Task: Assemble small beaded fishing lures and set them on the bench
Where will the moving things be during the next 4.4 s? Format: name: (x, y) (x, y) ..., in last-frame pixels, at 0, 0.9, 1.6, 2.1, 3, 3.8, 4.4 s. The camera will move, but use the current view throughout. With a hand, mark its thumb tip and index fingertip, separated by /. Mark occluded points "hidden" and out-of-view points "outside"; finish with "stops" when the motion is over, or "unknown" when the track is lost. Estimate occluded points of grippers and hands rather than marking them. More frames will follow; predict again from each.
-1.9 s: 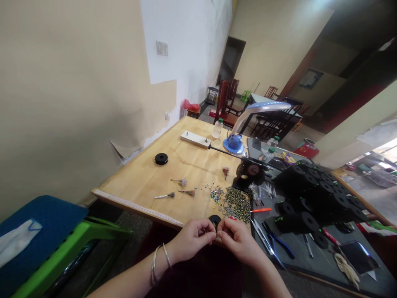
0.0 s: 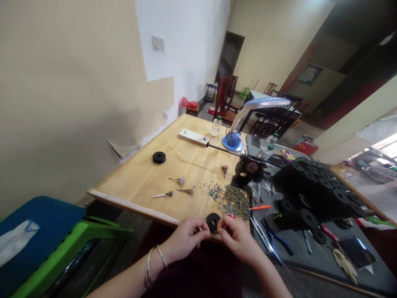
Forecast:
black line spool: (213, 222) (213, 222) (213, 222) (213, 222) (211, 224) (211, 238) (215, 258)
left hand: (212, 232)/(208, 239) (214, 235)/(210, 238) (213, 234)/(209, 238) (209, 236)/(208, 242) (191, 266)/(196, 270) (207, 248)/(209, 222) (208, 271)/(214, 241)
right hand: (220, 230)/(221, 235) (218, 232)/(219, 237) (218, 234)/(218, 238) (217, 234)/(216, 239) (214, 226)/(218, 219) (214, 237)/(206, 238) (219, 235)/(221, 241)

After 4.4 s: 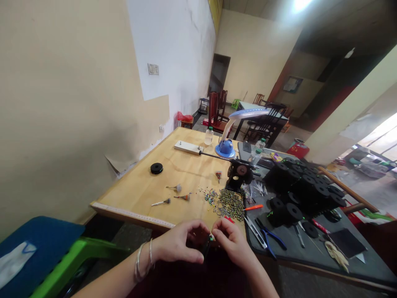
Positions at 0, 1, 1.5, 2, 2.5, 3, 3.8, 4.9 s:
black line spool: (207, 247) (205, 231) (207, 233) (209, 240) (207, 242) (203, 244) (210, 244) (210, 246)
left hand: (203, 262)/(209, 237) (205, 234)/(202, 228) (205, 237)/(202, 231) (205, 237)/(204, 234) (208, 240)/(205, 237) (203, 239)/(204, 235) (208, 249)/(207, 230) (211, 251)/(209, 236)
right hand: (213, 230)/(215, 237) (210, 235)/(209, 234) (207, 237)/(205, 236) (206, 243)/(204, 241) (207, 247)/(206, 240) (215, 240)/(214, 248) (217, 235)/(212, 240) (214, 243)/(212, 248)

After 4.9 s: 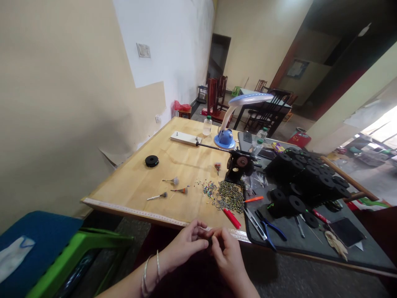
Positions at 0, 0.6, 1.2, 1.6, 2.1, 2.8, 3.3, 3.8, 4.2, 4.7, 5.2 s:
black line spool: (208, 242) (209, 242) (208, 243) (208, 243) (207, 244) (208, 244) (208, 244) (199, 232) (186, 227) (185, 227) (188, 223)
left hand: (209, 246)/(208, 231) (210, 244)/(210, 231) (206, 247)/(209, 235) (210, 246)/(210, 237) (208, 247)/(209, 239) (210, 245)/(208, 240) (207, 245)/(202, 242) (197, 235)/(193, 235) (184, 228)/(179, 230) (183, 228)/(179, 230) (186, 226)/(181, 230)
right hand: (213, 238)/(211, 242) (212, 239)/(210, 244) (212, 239)/(210, 243) (212, 238)/(210, 242) (211, 239)/(209, 243) (212, 237)/(210, 244) (216, 232)/(214, 237) (212, 226)/(213, 229) (211, 210)/(207, 209) (210, 201)/(208, 204) (196, 222)/(195, 225)

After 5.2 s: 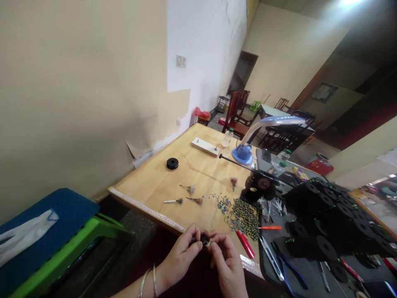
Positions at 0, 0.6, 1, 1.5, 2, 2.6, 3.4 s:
right hand: (214, 242)/(211, 245) (211, 246)/(207, 246) (210, 246)/(207, 248) (210, 246)/(207, 248) (209, 248)/(206, 250) (212, 246)/(209, 238) (211, 249)/(207, 253)

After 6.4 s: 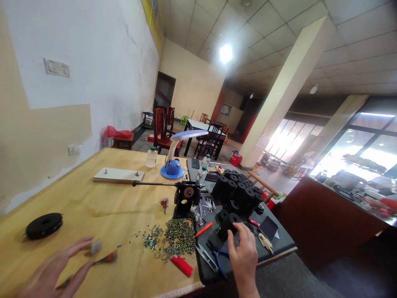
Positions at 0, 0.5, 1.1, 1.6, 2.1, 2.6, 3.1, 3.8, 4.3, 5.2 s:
black line spool: (235, 219) (237, 221) (185, 262) outside (162, 283) (160, 275) stops
orange-tabbed bunch of wire-threaded beads: (108, 258) (108, 258) (108, 258) (108, 258) (108, 258) (108, 258) (108, 258) (113, 246) outside outside
right hand: (230, 232)/(232, 226) (234, 224)/(234, 219) (181, 275)/(184, 266) outside (151, 297)/(161, 282) (146, 294)/(151, 281) outside (136, 294)/outside outside outside

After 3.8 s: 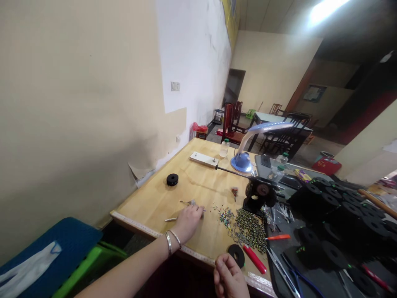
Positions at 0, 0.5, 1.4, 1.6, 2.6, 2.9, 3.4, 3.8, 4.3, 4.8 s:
orange-tabbed bunch of wire-threaded beads: (201, 210) (203, 265) (203, 278) (203, 279) (196, 275) (197, 275) (198, 279) (195, 277) (194, 283) (192, 268)
left hand: (196, 214)/(205, 213) (211, 269)/(209, 269) (210, 280)/(205, 288) (210, 280)/(205, 287) (205, 276)/(201, 282) (204, 277)/(201, 283) (206, 281)/(203, 292) (206, 277)/(202, 287) (203, 291)/(204, 294) (202, 270)/(204, 274)
right hand: (219, 257)/(219, 265) (218, 268)/(217, 277) (212, 273)/(212, 284) (212, 272)/(211, 283) (206, 279)/(207, 297) (205, 277)/(207, 296) (210, 273)/(208, 286) (215, 271)/(214, 285) (215, 272)/(213, 286) (203, 282)/(205, 293)

